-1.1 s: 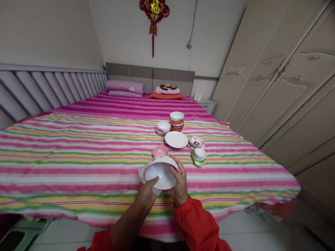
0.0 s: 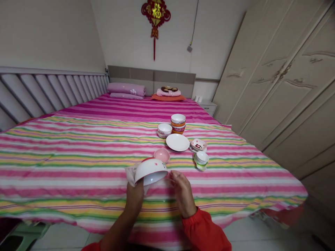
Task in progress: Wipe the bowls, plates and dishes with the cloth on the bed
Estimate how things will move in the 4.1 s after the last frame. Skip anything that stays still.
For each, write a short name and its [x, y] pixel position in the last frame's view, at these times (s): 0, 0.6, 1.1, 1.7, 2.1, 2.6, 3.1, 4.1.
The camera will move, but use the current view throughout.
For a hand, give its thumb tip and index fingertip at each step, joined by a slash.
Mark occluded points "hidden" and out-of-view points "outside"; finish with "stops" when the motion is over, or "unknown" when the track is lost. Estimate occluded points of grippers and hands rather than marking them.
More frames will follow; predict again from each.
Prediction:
white bowl with red base and pattern: [151, 172] [163, 181] [167, 185] [164, 179] [156, 193] [156, 177] [155, 175] [163, 166]
pale wiping cloth: [131, 175] [145, 184] [147, 174] [153, 186] [151, 169] [150, 198] [151, 200] [135, 168]
left hand: [147, 172]/[139, 165] [160, 197]/[152, 175] [153, 191]/[154, 176] [157, 208]/[161, 192] [157, 169]/[161, 168] [145, 176]/[159, 174] [152, 181]/[153, 178] [135, 159]/[134, 158]
right hand: [174, 173]/[172, 171] [173, 174]/[167, 169] [169, 183]/[164, 175] [162, 191]/[159, 186] [158, 204]/[153, 198] [149, 193]/[149, 192] [154, 193]/[152, 194] [174, 167]/[170, 163]

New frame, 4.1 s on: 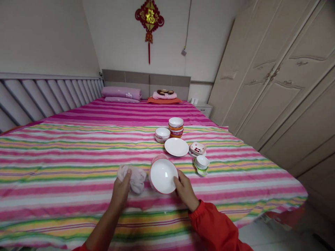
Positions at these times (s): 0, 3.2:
white bowl with red base and pattern: [163, 176] [163, 131]
left hand: [132, 169]/[132, 167] [132, 186]/[137, 176]
right hand: [175, 176]/[170, 171] [164, 163]/[165, 166]

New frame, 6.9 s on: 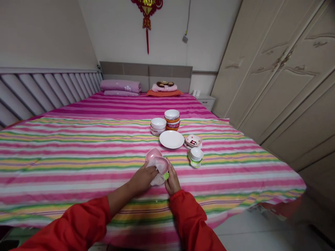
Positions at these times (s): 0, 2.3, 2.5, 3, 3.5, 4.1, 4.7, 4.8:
pale wiping cloth: [157, 172] [139, 172] [140, 176] [160, 180] [146, 187] [148, 180] [143, 182] [142, 180]
pink dish with green leaf handle: hidden [154, 176] [150, 178] [158, 175] [166, 172] [166, 170] [162, 172] [161, 172]
left hand: [155, 179]/[160, 176] [143, 165]/[143, 162] [146, 160]/[148, 160] [160, 184]/[165, 171] [146, 187]/[149, 176] [150, 184]/[152, 167] [153, 179]/[153, 173] [150, 178]/[149, 171]

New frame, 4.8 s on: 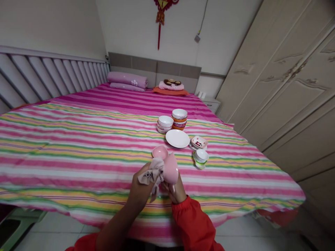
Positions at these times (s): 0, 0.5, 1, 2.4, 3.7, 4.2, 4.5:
pale wiping cloth: [153, 175] [153, 172] [147, 179] [144, 175] [151, 179] [146, 184] [151, 171]
pink dish with green leaf handle: [171, 169] [169, 169] [158, 178] [159, 171] [148, 174] [150, 168] [147, 179]
left hand: [161, 173]/[160, 167] [159, 174]/[158, 165] [158, 163]/[158, 159] [153, 164]/[151, 172] [145, 163]/[160, 163] [144, 162]/[153, 168] [147, 163]/[155, 164]
right hand: [165, 168]/[166, 174] [164, 169]/[165, 175] [161, 170]/[157, 162] [166, 163]/[161, 161] [157, 173]/[155, 167] [144, 193]/[138, 181] [157, 179]/[148, 177]

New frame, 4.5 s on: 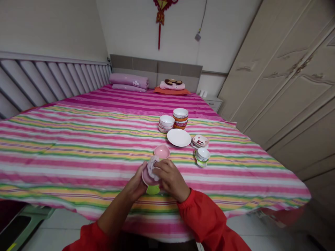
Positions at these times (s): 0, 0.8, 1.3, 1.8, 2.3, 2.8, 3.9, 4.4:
pale wiping cloth: [153, 169] [159, 175] [169, 171] [164, 176] [169, 169] [164, 174] [172, 176] [170, 178]
pink dish with green leaf handle: [150, 176] [145, 164] [152, 171] [150, 169] [155, 176] [151, 169] [152, 172] [157, 163]
left hand: [149, 161]/[157, 162] [141, 157]/[143, 154] [148, 168]/[152, 159] [148, 166]/[149, 163] [156, 167]/[156, 163] [153, 164]/[158, 165] [151, 166]/[152, 166] [155, 162]/[156, 161]
right hand: [159, 176]/[150, 175] [164, 184]/[155, 175] [170, 169]/[166, 161] [161, 169]/[160, 165] [164, 169]/[163, 165] [165, 170]/[162, 162] [169, 164]/[167, 164] [167, 163]/[167, 166]

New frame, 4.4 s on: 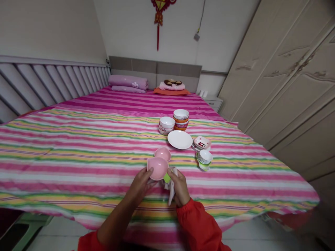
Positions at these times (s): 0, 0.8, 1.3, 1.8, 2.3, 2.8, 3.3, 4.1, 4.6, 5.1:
pale wiping cloth: [172, 184] [176, 168] [176, 168] [176, 168] [176, 168] [176, 169] [165, 164] [154, 169] [156, 166] [153, 165]
pink dish with green leaf handle: [157, 169] [155, 139] [157, 139] stops
pink dish with green leaf handle: [163, 154] [163, 154] [163, 154] [163, 155] [160, 161] [154, 163] [152, 164] [155, 165] [154, 167] [153, 167]
left hand: [155, 168]/[156, 165] [152, 135]/[152, 136] unknown
right hand: [168, 168]/[167, 171] [175, 163]/[173, 164] [175, 163]/[173, 164] unknown

